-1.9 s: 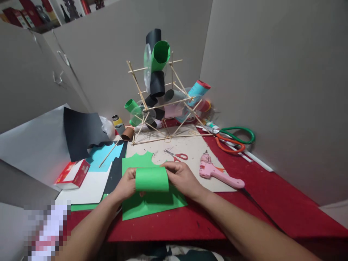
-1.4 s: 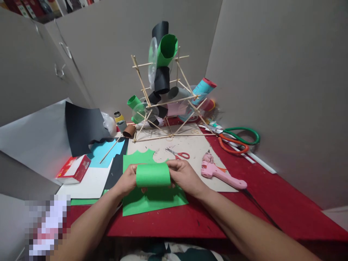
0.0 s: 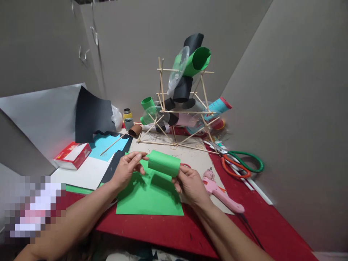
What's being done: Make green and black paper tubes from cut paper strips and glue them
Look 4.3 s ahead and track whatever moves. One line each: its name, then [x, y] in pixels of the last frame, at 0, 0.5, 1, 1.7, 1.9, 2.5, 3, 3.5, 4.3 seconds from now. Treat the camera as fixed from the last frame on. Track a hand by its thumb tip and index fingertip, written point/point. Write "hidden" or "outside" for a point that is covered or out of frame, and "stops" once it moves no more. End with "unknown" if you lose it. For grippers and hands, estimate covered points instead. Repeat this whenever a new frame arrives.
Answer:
green paper tube: [164, 163] [156, 163] [159, 164] [161, 169] [161, 169] [156, 159] [163, 163] [160, 161] [160, 164]
left hand: [143, 155]/[147, 156] [150, 162]/[145, 168] [152, 164]/[151, 169] [155, 167]/[158, 167] [155, 168]/[158, 169] [152, 170]/[154, 168] [151, 172]/[151, 163] [152, 166]/[145, 172] [154, 167]/[145, 177]
right hand: [170, 167]/[173, 178] [168, 166]/[167, 181] [169, 169]/[171, 183] [176, 167]/[174, 176] [175, 168]/[172, 177] [180, 159]/[171, 163] [174, 164]/[172, 170] [169, 167]/[169, 174] [169, 168]/[167, 172]

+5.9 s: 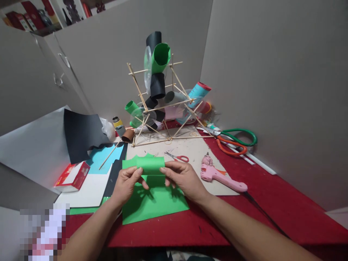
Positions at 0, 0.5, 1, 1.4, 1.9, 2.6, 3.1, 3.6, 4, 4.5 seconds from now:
left hand: [143, 169]/[139, 182] [144, 169]/[139, 182] [145, 170]/[140, 181] [146, 170]/[140, 181] [145, 168]/[141, 178] [146, 170]/[142, 180] [145, 169]/[141, 178] [144, 169]/[143, 175] [145, 169]/[140, 180] [146, 170]/[142, 179]
right hand: [158, 170]/[161, 174] [159, 169]/[159, 170] [160, 168]/[161, 169] [160, 168]/[161, 170] [157, 171]/[161, 175] [159, 169]/[161, 175] [158, 170]/[163, 178] [158, 169]/[161, 175] [159, 168]/[162, 175] [160, 167]/[167, 180]

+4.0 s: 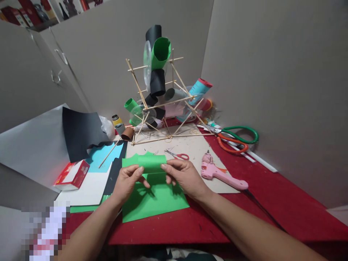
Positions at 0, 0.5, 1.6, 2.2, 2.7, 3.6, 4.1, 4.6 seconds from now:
green paper tube: [152, 163] [153, 164] [149, 160] [155, 159] [147, 167] [189, 134] [193, 136] [197, 135]
left hand: [145, 168]/[140, 179] [145, 168]/[141, 177] [145, 168]/[142, 178] [145, 172]/[130, 148] [148, 173]/[138, 152] [190, 136]/[180, 127] [196, 140]/[185, 124] [199, 142]/[193, 123]
right hand: [159, 166]/[162, 174] [160, 165]/[167, 178] [158, 169]/[160, 171] [167, 158]/[170, 160] [159, 165]/[160, 165] [150, 214]/[153, 210] [147, 221]/[153, 217] [149, 220]/[156, 216]

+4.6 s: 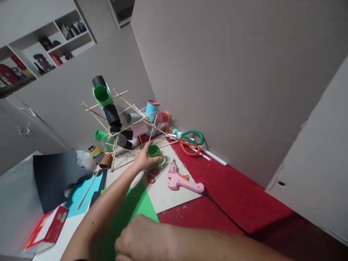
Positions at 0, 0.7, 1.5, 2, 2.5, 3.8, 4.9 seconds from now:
green paper tube: [155, 154] [155, 156] [141, 142] [144, 148] [161, 148] [163, 157] [163, 157]
left hand: [161, 158]/[154, 142] [157, 162]/[148, 141] [140, 142]/[139, 144] [140, 143]/[138, 150] [162, 148]/[157, 150] [109, 229]/[113, 224] [98, 246]/[92, 239]
right hand: outside/[127, 254] outside/[131, 259] outside outside outside [126, 257]/[134, 260] [127, 257]/outside

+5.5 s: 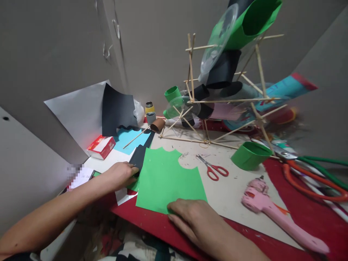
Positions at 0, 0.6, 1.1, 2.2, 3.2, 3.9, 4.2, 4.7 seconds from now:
green paper sheet with scalloped edge: [168, 182] [168, 182] [168, 182] [168, 182] [177, 181] [179, 172] stops
left hand: [133, 177]/[135, 176] [153, 211]/[152, 190] [148, 204]/[148, 195] [157, 227]/[165, 203] [155, 197]/[167, 193] [156, 172]/[153, 180] [159, 168]/[158, 176] [156, 171]/[157, 174]
right hand: [172, 214]/[177, 224] [171, 219]/[176, 228] [225, 176]/[217, 175] [215, 221]/[193, 207] [221, 217]/[197, 199] [207, 184]/[208, 191] [207, 182]/[208, 181] [211, 189]/[209, 178]

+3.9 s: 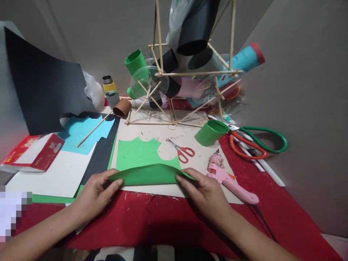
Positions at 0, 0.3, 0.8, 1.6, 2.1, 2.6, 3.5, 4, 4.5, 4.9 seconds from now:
green paper sheet with scalloped edge: [149, 166] [148, 162] [150, 162] [149, 161] [150, 163] [150, 163] [157, 179] [154, 202] [143, 204] [142, 194]
left hand: [122, 179]/[119, 189] [125, 171]/[125, 181] [122, 176]/[124, 179] [127, 166]/[126, 174] [124, 169]/[128, 158] [128, 180]/[150, 173] [115, 185]/[113, 182] [114, 220]/[117, 215] [112, 219]/[115, 220] [147, 240]/[152, 209]
right hand: [179, 176]/[179, 183] [178, 172]/[178, 169] [181, 179]/[179, 166] [181, 173]/[177, 158] [180, 174]/[174, 168] [181, 175]/[175, 168] [193, 178]/[191, 154] [192, 199]/[187, 190] [176, 196]/[178, 195] [171, 186]/[176, 186]

